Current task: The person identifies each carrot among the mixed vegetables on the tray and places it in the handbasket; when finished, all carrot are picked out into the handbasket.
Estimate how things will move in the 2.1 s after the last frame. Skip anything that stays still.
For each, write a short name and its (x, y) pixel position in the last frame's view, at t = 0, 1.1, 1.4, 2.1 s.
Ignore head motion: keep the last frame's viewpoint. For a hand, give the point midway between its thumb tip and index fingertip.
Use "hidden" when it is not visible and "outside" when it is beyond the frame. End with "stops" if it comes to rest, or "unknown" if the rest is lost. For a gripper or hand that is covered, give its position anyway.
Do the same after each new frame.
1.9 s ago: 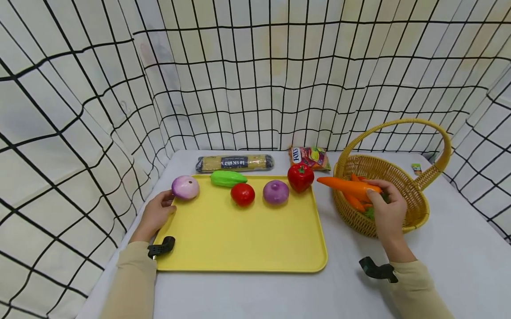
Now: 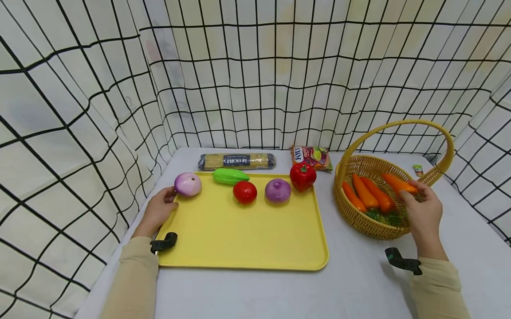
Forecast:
orange carrot: (401, 186) (399, 193) (392, 192) (392, 192)
right hand: (392, 185) (387, 186) (391, 183) (374, 183)

